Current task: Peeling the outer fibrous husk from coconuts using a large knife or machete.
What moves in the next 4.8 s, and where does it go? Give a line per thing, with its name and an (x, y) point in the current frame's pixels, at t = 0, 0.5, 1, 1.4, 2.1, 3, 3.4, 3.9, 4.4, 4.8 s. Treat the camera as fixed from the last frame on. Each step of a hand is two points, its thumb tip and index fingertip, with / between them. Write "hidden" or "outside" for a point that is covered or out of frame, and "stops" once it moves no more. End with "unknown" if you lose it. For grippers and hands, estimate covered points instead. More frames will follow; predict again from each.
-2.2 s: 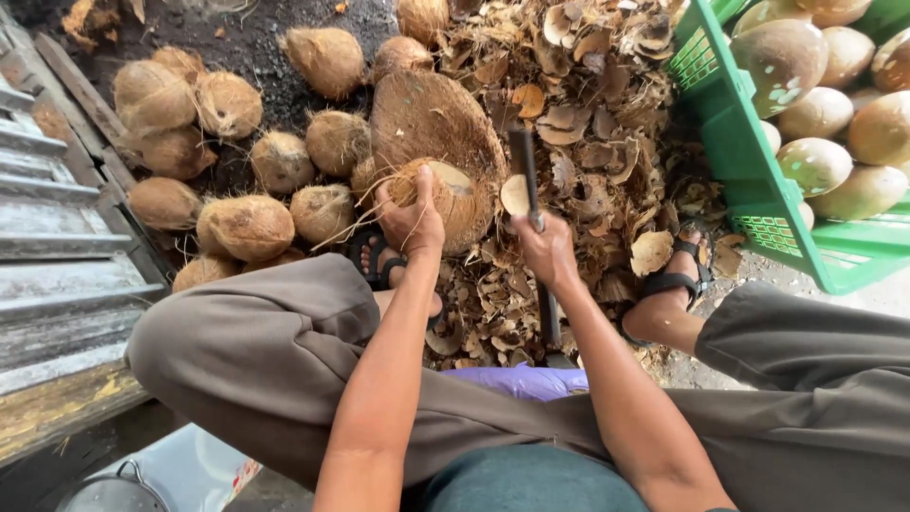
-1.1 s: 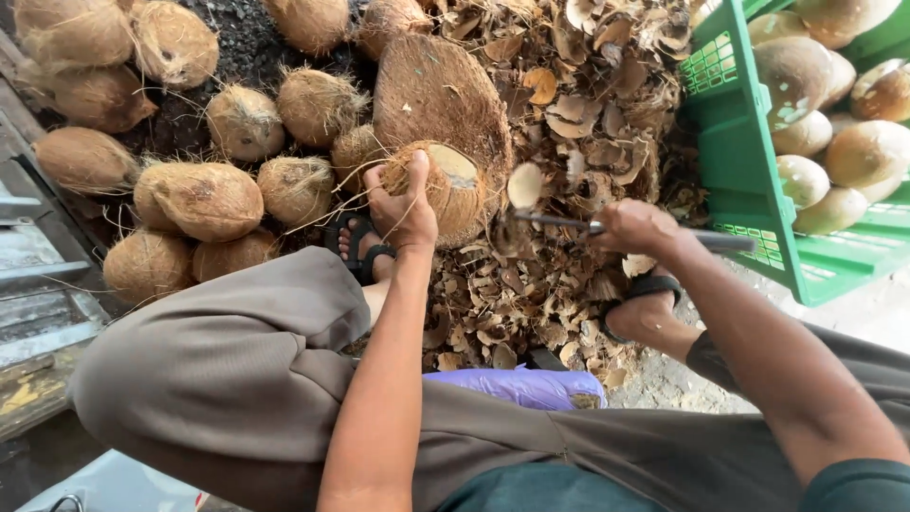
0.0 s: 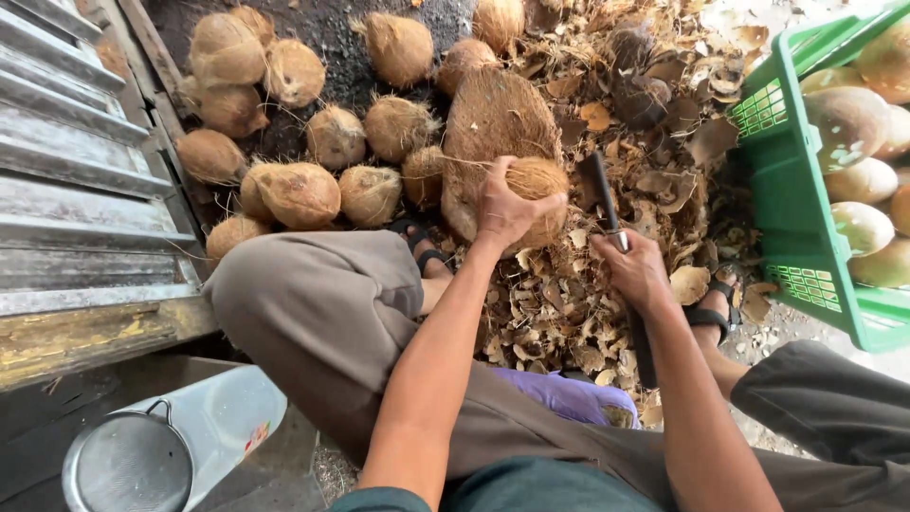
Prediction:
partly shelled brown coconut: (529, 199) (533, 181) (533, 173) (530, 175) (534, 171) (531, 168) (523, 181) stops
black-handled machete: (620, 249) (602, 238) (648, 191) (667, 187) (649, 179) (630, 193) (665, 190) (666, 193) (578, 229) (585, 240)
left hand: (563, 198)/(522, 162) (554, 158)/(531, 150) (542, 128)/(530, 139) (541, 129)/(531, 140) (544, 130)/(533, 139) (555, 134)/(534, 142) (530, 142)/(523, 151) stops
right hand: (593, 240)/(603, 257) (580, 226)/(588, 245) (623, 186)/(619, 213) (625, 179)/(617, 209) (613, 174)/(609, 208) (617, 181)/(617, 196) (643, 176)/(635, 196) (627, 187)/(615, 222) (554, 225)/(562, 250) (561, 231)/(561, 252)

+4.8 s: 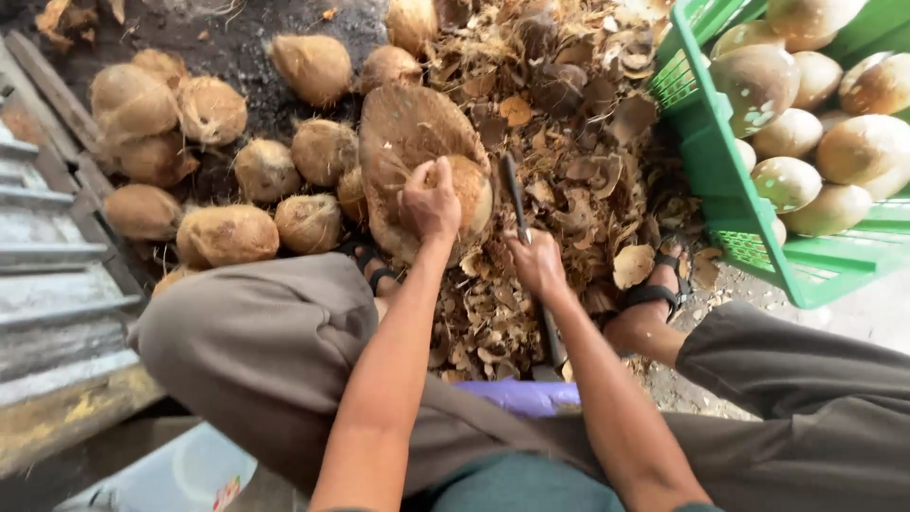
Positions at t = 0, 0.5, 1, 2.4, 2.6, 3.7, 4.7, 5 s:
black-handled machete: (525, 242) (548, 218) (553, 212) (548, 213) (527, 233) (552, 216) (519, 244) (584, 200)
left hand: (447, 156)/(444, 162) (473, 175)/(439, 168) (455, 160)/(446, 162) (460, 159)/(451, 162) (457, 162)/(447, 164) (445, 171)/(437, 174) (442, 157)/(441, 164) (442, 157)/(443, 166)
right hand: (499, 237)/(504, 257) (527, 210)/(533, 224) (529, 204)/(532, 223) (530, 203)/(535, 230) (510, 230)/(515, 254) (521, 214)/(518, 241) (501, 236)/(507, 260) (546, 203)/(539, 227)

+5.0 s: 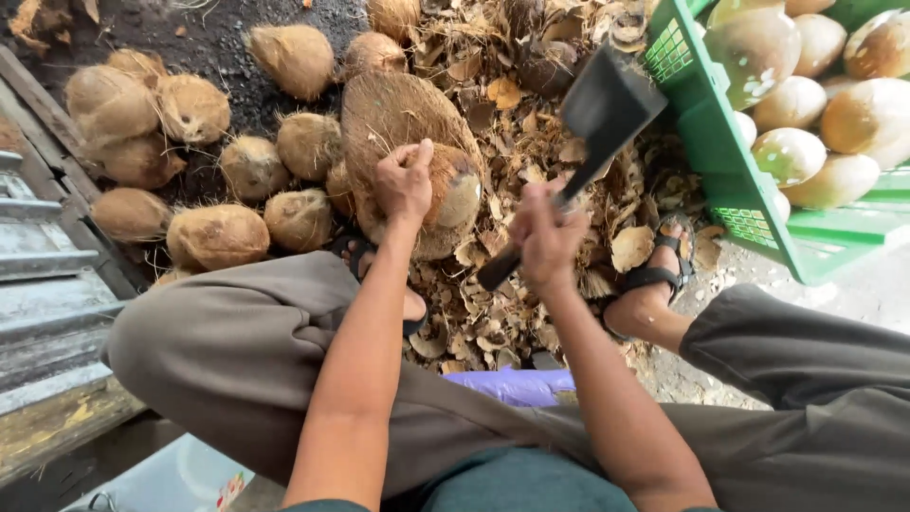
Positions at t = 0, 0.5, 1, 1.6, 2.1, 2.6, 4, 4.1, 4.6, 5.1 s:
black-handled machete: (573, 182) (506, 227) (512, 225) (509, 235) (532, 223) (513, 218) (500, 242) (504, 238) (510, 216) (514, 199)
left hand: (427, 143)/(430, 153) (429, 145)/(428, 150) (439, 148)/(432, 154) (428, 141)/(419, 145) (458, 172)/(421, 138) (430, 146)/(420, 144) stops
right hand: (534, 187)/(528, 212) (482, 224)/(494, 251) (489, 222)/(503, 249) (486, 228)/(495, 244) (512, 210)/(516, 220) (490, 208)/(496, 235) (474, 238)/(483, 260) (485, 232)/(490, 251) (483, 210)/(493, 236) (488, 196)/(488, 223)

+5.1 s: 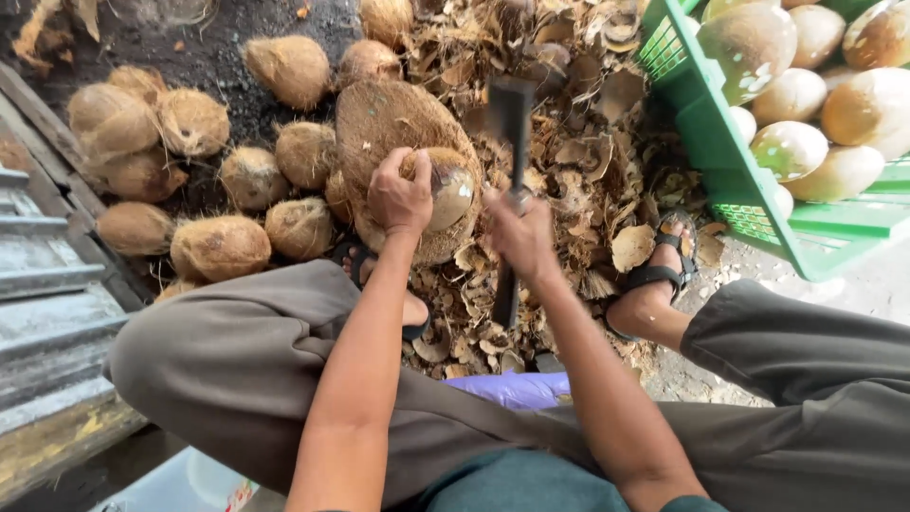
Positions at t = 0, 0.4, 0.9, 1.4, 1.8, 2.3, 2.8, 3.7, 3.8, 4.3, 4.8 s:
black-handled machete: (513, 199) (515, 202) (510, 208) (504, 249) (501, 250) (506, 247) (528, 206) (522, 201) (531, 195) (525, 204) (505, 227)
left hand: (425, 152)/(418, 152) (426, 156)/(418, 153) (423, 162)/(411, 159) (423, 171)/(404, 170) (434, 166)/(406, 166) (444, 167)/(404, 157) (438, 147)/(421, 152) (440, 153)/(422, 153) (436, 149)/(422, 152) (436, 153)/(417, 156) (437, 155)/(417, 162)
right hand: (487, 198)/(488, 225) (492, 201)/(488, 221) (486, 203)/(489, 226) (462, 242)/(477, 265) (480, 251)/(483, 260) (477, 248)/(482, 262) (502, 203)/(512, 230) (499, 195)/(509, 221) (501, 192)/(508, 218) (502, 201)/(507, 229) (479, 223)/(486, 246)

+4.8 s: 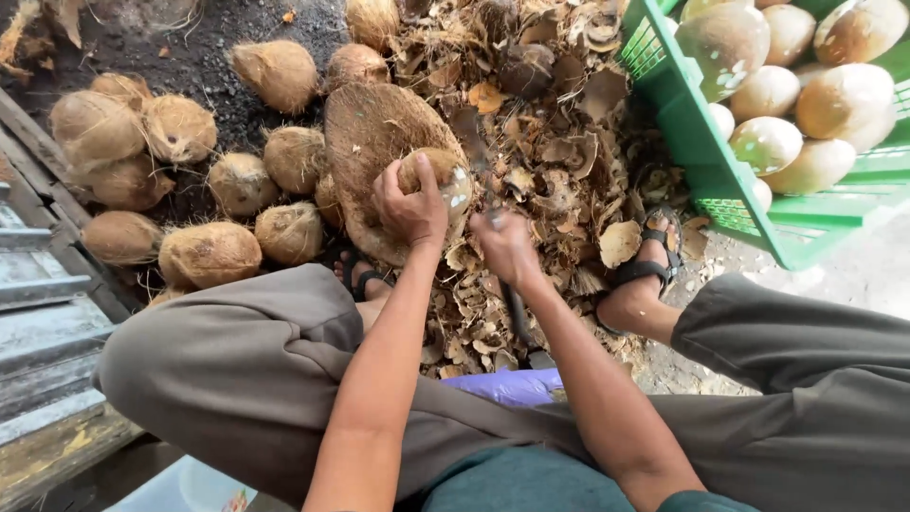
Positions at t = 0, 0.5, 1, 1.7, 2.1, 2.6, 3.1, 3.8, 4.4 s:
black-handled machete: (495, 223) (525, 192) (531, 194) (482, 220) (494, 208) (517, 189) (509, 231) (545, 174) (492, 217)
left hand: (424, 156)/(405, 163) (435, 155)/(409, 157) (433, 157)/(404, 158) (408, 146)/(383, 158) (414, 152)/(383, 165) (421, 152)/(385, 164) (434, 158)/(405, 150) (434, 141)/(421, 150) (431, 141)/(420, 152)
right hand: (469, 220)/(477, 243) (497, 190)/(507, 219) (501, 190)/(500, 221) (463, 215)/(470, 236) (475, 205)/(484, 230) (491, 185)/(492, 212) (482, 228)/(486, 238) (516, 171)/(518, 203) (476, 217)/(476, 240)

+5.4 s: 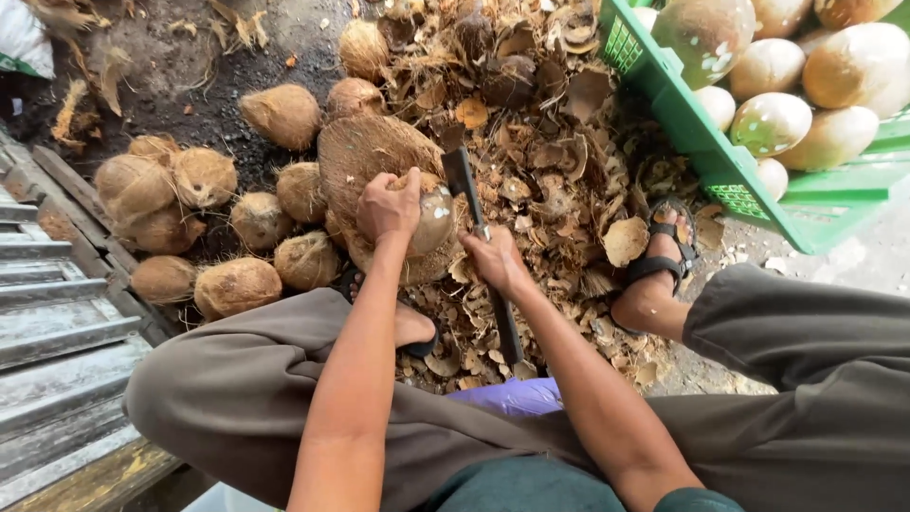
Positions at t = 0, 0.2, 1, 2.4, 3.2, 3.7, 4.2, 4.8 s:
partly shelled brown coconut: (415, 215) (417, 211) (414, 195) (411, 196) (421, 194) stops
black-handled machete: (483, 239) (506, 201) (507, 232) (503, 217) (485, 253) (503, 198) (484, 212) (493, 190)
left hand: (421, 173)/(407, 182) (418, 172)/(405, 181) (421, 179)/(385, 156) (413, 165)/(395, 166) (416, 161)/(396, 162) (422, 152)/(410, 158) (419, 152)/(413, 163) (420, 155)/(414, 165)
right hand: (462, 236)/(468, 254) (481, 198)/(485, 222) (486, 226)/(493, 241) (480, 213)/(490, 240) (460, 251)/(467, 268) (479, 196)/(489, 221) (462, 209)/(466, 238) (465, 193)/(473, 224)

